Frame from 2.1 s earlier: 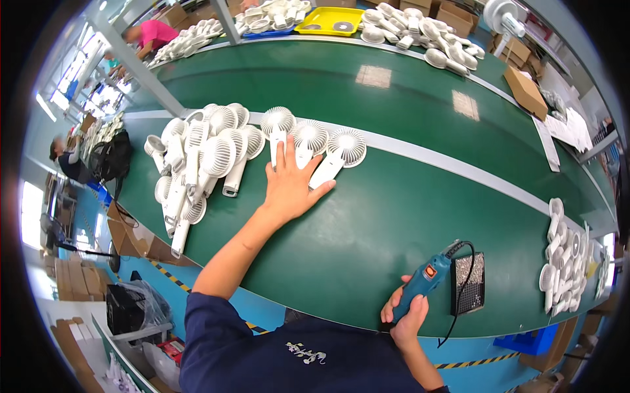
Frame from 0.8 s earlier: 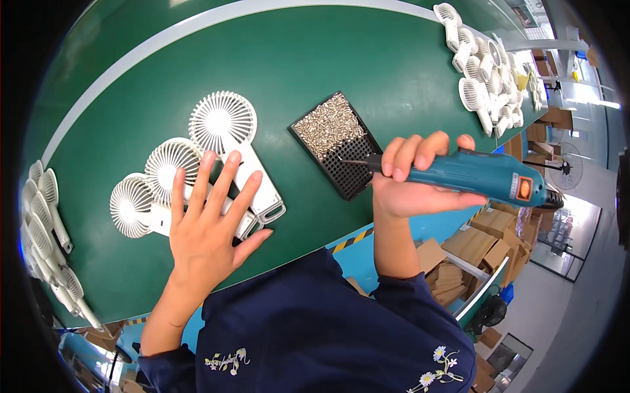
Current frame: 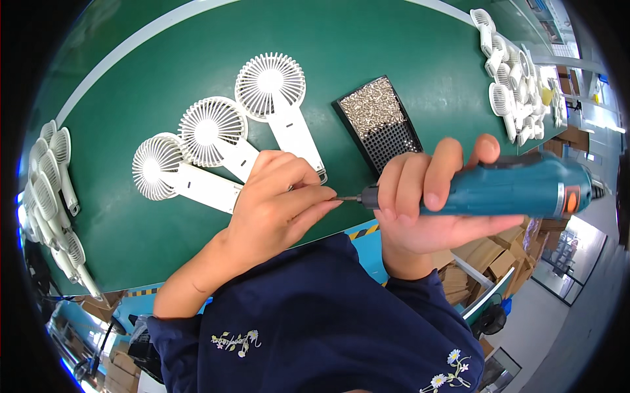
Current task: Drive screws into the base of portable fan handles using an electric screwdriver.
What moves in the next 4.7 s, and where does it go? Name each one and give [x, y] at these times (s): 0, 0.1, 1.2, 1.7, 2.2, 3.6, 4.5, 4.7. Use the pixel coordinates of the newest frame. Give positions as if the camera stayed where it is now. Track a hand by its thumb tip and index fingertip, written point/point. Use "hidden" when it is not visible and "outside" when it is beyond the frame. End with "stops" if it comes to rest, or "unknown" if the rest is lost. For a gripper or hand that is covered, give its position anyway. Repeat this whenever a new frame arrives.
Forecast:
teal electric screwdriver: [482, 193] [478, 217] [445, 228] [444, 223] [501, 172] [460, 227] [500, 196] [503, 155]
left hand: [324, 210]/[330, 190] [317, 202]/[329, 159] [304, 185]/[311, 149] unknown
right hand: [523, 226]/[496, 139] [511, 263]/[495, 165] [467, 289]/[428, 168] [473, 283]/[428, 158] [520, 226]/[518, 127] [491, 279]/[464, 162] [525, 251]/[531, 149] [526, 203]/[512, 115]

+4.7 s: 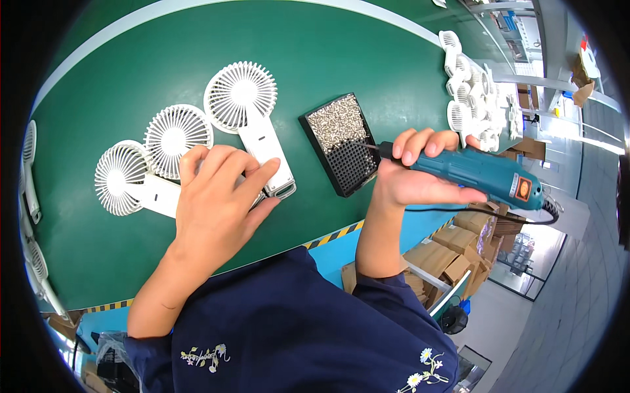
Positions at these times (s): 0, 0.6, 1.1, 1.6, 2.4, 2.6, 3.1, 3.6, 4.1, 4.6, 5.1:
teal electric screwdriver: [463, 169] [457, 168] [463, 196] [447, 196] [398, 242] [395, 247] [428, 240] [428, 204] [431, 197] [431, 188] [388, 267]
left hand: [263, 203]/[273, 167] [265, 199]/[275, 163] [295, 206]/[299, 180] [293, 208]/[291, 202] [265, 199]/[263, 196] [265, 199]/[261, 196] [269, 198]/[269, 187] [270, 201]/[268, 195] [272, 209]/[268, 202] [272, 214]/[270, 204] [240, 214]/[250, 180]
right hand: [485, 211]/[473, 133] [475, 208]/[462, 129] [499, 227]/[496, 154] [489, 228]/[464, 144] [424, 295]/[374, 185] [420, 290]/[359, 187] [458, 285]/[436, 184] [464, 240]/[434, 147] [468, 233]/[435, 141] [463, 224]/[421, 136] [420, 308]/[366, 228]

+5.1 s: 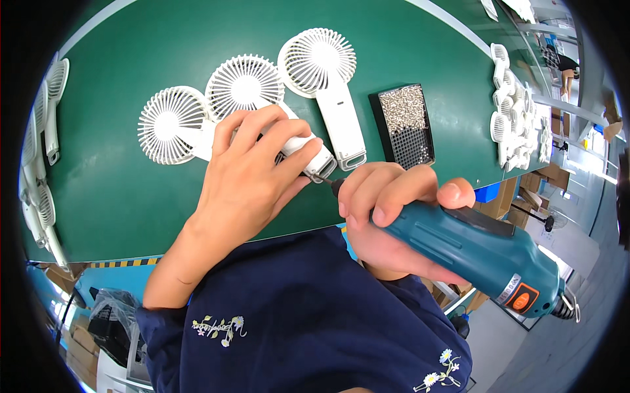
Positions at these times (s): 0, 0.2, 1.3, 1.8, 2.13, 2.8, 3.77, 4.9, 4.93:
teal electric screwdriver: [458, 243] [448, 251] [463, 231] [469, 217] [456, 237] [446, 252] [478, 233] [460, 242] [459, 242]
left hand: [293, 180]/[314, 146] [294, 180]/[316, 146] [300, 180]/[309, 163] [303, 190]/[304, 178] [304, 188]/[309, 172] [304, 180]/[318, 156] [313, 192]/[314, 177] [256, 184]/[258, 153] [256, 183]/[259, 154]
right hand: [471, 290]/[454, 199] [460, 301]/[451, 199] [487, 282]/[480, 174] [503, 266]/[498, 157] [486, 289]/[482, 185] [468, 308]/[459, 193] [512, 281]/[512, 177] [484, 295]/[477, 183] [482, 297]/[477, 180]

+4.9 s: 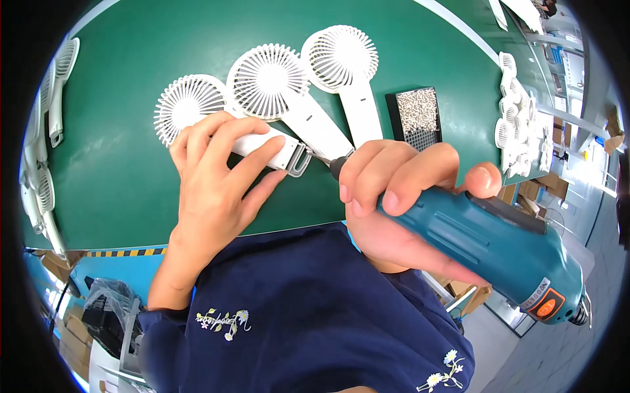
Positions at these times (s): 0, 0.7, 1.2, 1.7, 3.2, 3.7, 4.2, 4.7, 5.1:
teal electric screwdriver: [474, 236] [446, 209] [523, 200] [511, 166] [500, 193] [485, 176] [487, 204] [477, 216] [470, 216]
left hand: [269, 175]/[276, 145] [269, 175]/[278, 146] [271, 172]/[276, 145] [268, 168]/[276, 140] [348, 210]/[337, 203] [348, 217]/[337, 207] [323, 217]/[313, 213] [306, 209]/[302, 189] [301, 204]/[301, 196]
right hand: [491, 290]/[497, 178] [459, 237]/[440, 122] [532, 249]/[547, 169] [519, 208]/[512, 135] [530, 215]/[514, 146] [515, 191]/[499, 140] [520, 232]/[512, 159] [516, 247]/[517, 159] [512, 251]/[499, 158]

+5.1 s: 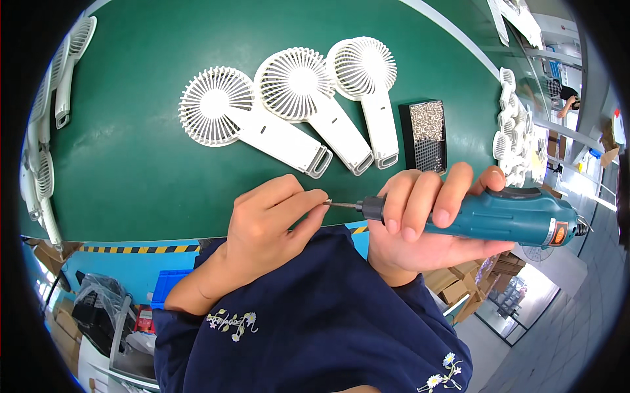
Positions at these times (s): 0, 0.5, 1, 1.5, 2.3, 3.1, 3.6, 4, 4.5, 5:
teal electric screwdriver: [479, 216] [479, 224] [457, 251] [445, 231] [479, 242] [324, 120] [100, 231] [133, 173] [124, 144] [127, 149]
white handheld fan: [373, 94] [373, 94] [373, 94] [373, 94] [373, 94] [373, 94] [370, 93] [362, 75] [513, 109] [501, 119]
white handheld fan: [318, 106] [318, 106] [318, 106] [318, 106] [318, 106] [318, 106] [309, 109] [295, 85] [475, 80] [473, 102]
left hand: [317, 204]/[320, 196] [318, 207]/[321, 198] [292, 185]/[293, 137] [289, 177]/[297, 135] [289, 185]/[291, 146] [242, 193]/[279, 173] [110, 252]/[124, 235] [143, 180]/[157, 187] [143, 173]/[152, 185] [151, 179]/[158, 189]
right hand: [515, 248]/[506, 165] [511, 260]/[499, 180] [488, 299]/[496, 208] [469, 285]/[456, 179] [505, 282]/[512, 194] [330, 209]/[330, 126] [314, 152]/[346, 112] [296, 108]/[331, 98] [469, 96]/[478, 100] [473, 111]/[478, 114]

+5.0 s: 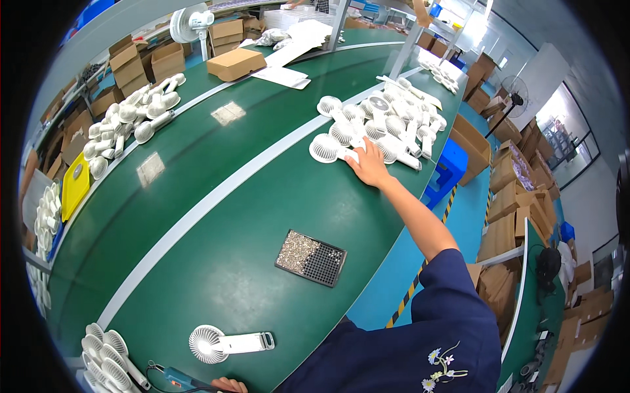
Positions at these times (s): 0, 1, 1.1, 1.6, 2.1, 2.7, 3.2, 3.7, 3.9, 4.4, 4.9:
teal electric screwdriver: [195, 383] [208, 388] [208, 387] [202, 387] [196, 380] [185, 381] [202, 392] [248, 331] [267, 348] [417, 277] [400, 268]
white handheld fan: [355, 141] [355, 126] [350, 136] stops
white handheld fan: [340, 152] [328, 132] [328, 132] stops
white handheld fan: [227, 344] [227, 344] [227, 344] [227, 343] [354, 114] [356, 113] hidden hidden hidden hidden hidden
left hand: [217, 389]/[227, 392] [227, 389]/[231, 387] [227, 388]/[231, 386] [222, 390]/[230, 390] [224, 389]/[232, 390] [221, 392]/outside outside [268, 349]/[258, 350] [285, 363]/[267, 355] [338, 261]/[334, 258] [332, 278]/[317, 236]
right hand: [345, 159]/[353, 150] [328, 138]/[345, 132] [328, 138]/[345, 127] [263, 350]/[234, 333] [359, 139]/[369, 123] [334, 106]/[337, 93] [315, 102]/[317, 96] [280, 356]/[250, 335] [277, 355]/[254, 336] [402, 286]/[410, 256] [386, 277]/[388, 247]

